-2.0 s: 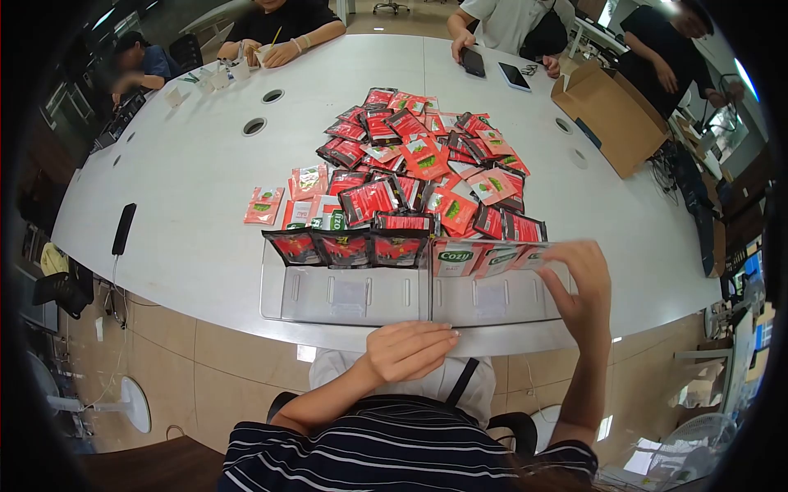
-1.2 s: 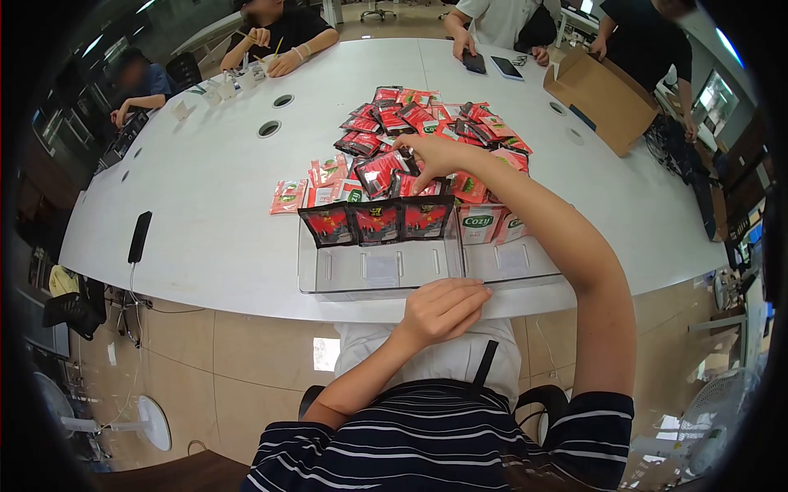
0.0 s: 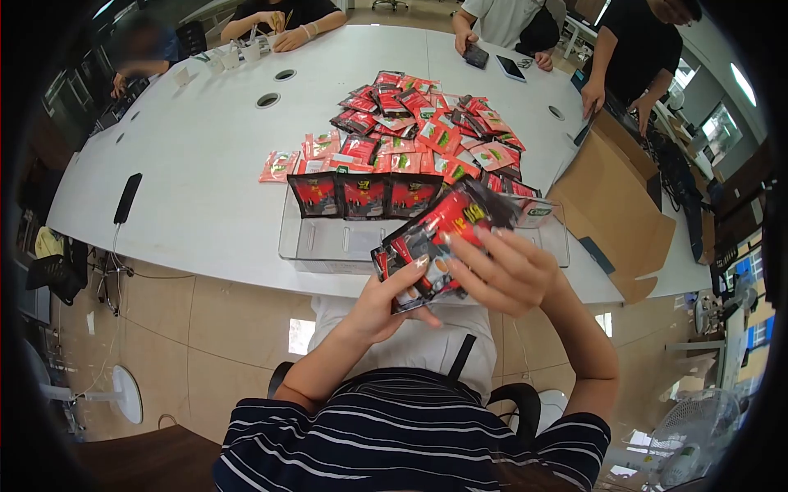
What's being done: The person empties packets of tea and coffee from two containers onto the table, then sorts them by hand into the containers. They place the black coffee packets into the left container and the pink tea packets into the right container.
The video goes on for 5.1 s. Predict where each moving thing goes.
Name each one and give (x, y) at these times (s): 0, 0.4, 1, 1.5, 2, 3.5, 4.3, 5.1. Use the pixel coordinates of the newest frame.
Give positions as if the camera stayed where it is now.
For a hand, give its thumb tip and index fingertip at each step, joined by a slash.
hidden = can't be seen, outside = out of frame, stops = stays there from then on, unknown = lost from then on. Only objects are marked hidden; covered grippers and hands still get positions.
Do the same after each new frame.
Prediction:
black and red coffee packet: (441, 236) (443, 255) (332, 205) (300, 202) (287, 207) (287, 207) (287, 207) (318, 230)
black and red coffee packet: hidden hidden (236, 247) (248, 227) (250, 237) (364, 200) stops
black and red coffee packet: hidden hidden (212, 206) (231, 186) (223, 202) (249, 212) (252, 227) (407, 206)
left hand: (411, 263)/(429, 243) (433, 288)/(425, 241) (223, 260)/(221, 239) (229, 232)/(234, 223) (235, 240)/(226, 236) (243, 229)/(240, 222) (258, 249)/(240, 241) (319, 249)/(334, 152)
right hand: (468, 268)/(456, 258) (467, 256)/(485, 204) (360, 202)/(365, 181) (326, 207)/(303, 161) (296, 215)/(284, 171) (365, 205)/(357, 161) (346, 249)/(338, 184) (411, 211)/(417, 186)

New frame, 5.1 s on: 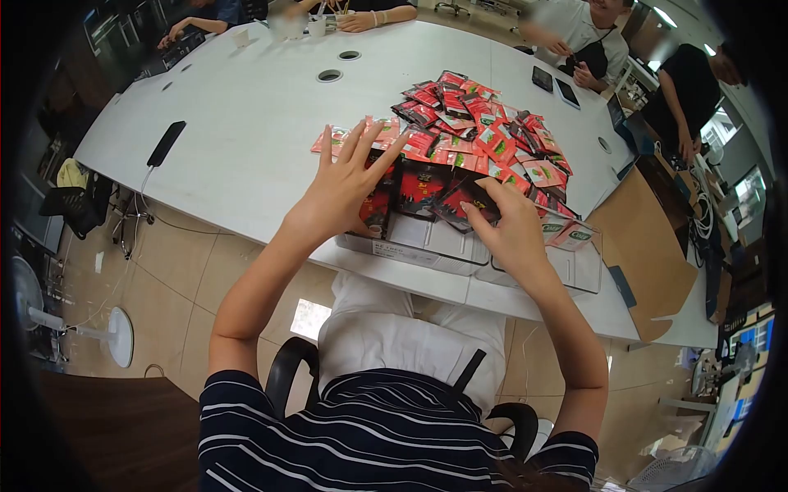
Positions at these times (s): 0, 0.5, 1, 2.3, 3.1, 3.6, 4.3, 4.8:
black and red coffee packet: (374, 207) (377, 195) (378, 193) (382, 179) (371, 179) stops
left hand: (365, 228)/(404, 133) (369, 211)/(404, 127) (378, 209)/(420, 133) (380, 195)/(421, 129) outside (674, 426)/(672, 448) unknown
right hand: (468, 208)/(478, 185) (470, 218)/(463, 164) (470, 218)/(456, 145) (421, 246)/(429, 217) unknown

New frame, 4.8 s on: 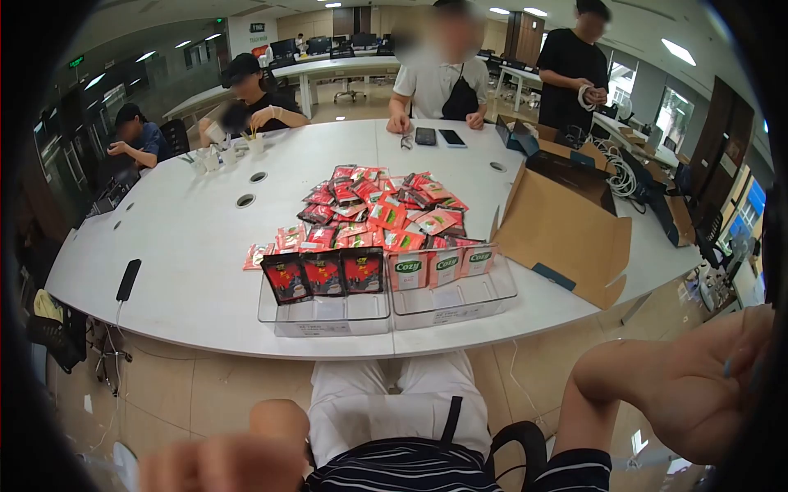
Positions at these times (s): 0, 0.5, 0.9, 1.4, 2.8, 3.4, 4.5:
black and red coffee packet: (286, 279) (286, 279) (286, 279) (286, 279) (262, 279) (263, 298) (263, 298)
pink Cozy tea packet: hidden hidden hidden hidden (401, 240) (393, 215) (364, 289)
clear plastic container: (326, 306) (326, 306) (324, 303) (299, 301) stops
clear plastic container: (451, 294) (451, 294) (438, 283) (408, 279) stops

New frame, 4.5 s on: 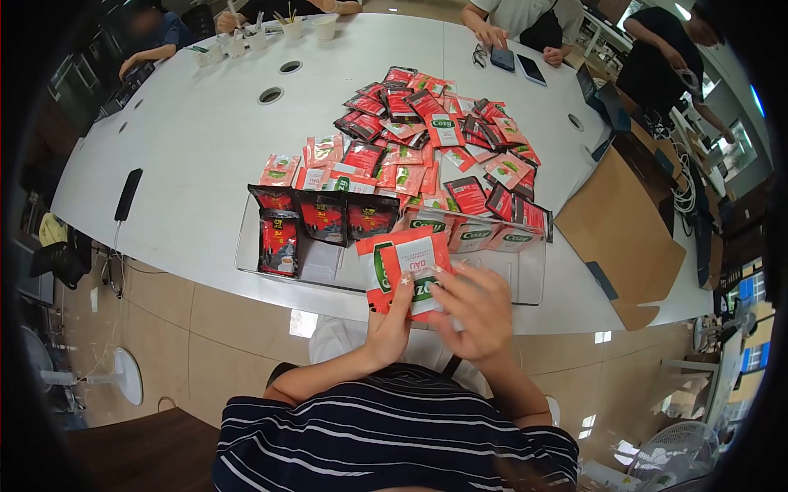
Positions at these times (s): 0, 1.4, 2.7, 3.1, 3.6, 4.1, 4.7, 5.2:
pink Cozy tea packet: (416, 273) (418, 227) (429, 230) stops
pink Cozy tea packet: (385, 263) (353, 320) (421, 294) (498, 272) (474, 239) stops
pink Cozy tea packet: (379, 299) (349, 325) (383, 319) (411, 326) (409, 328) (413, 332) (413, 326) (439, 308)
left hand: (401, 278)/(411, 246) (364, 317)/(355, 302) (415, 309)/(416, 285) (425, 321)/(435, 297) (427, 321)/(438, 302) (426, 325)/(440, 305) (427, 324)/(432, 305) (428, 321)/(428, 302)
right hand: (423, 311)/(441, 281) (434, 244)/(420, 213) (427, 298)/(426, 265) (508, 275)/(511, 255) (483, 257)/(479, 240) (475, 248)/(471, 215) (470, 255)/(477, 220) (462, 310)/(475, 292)

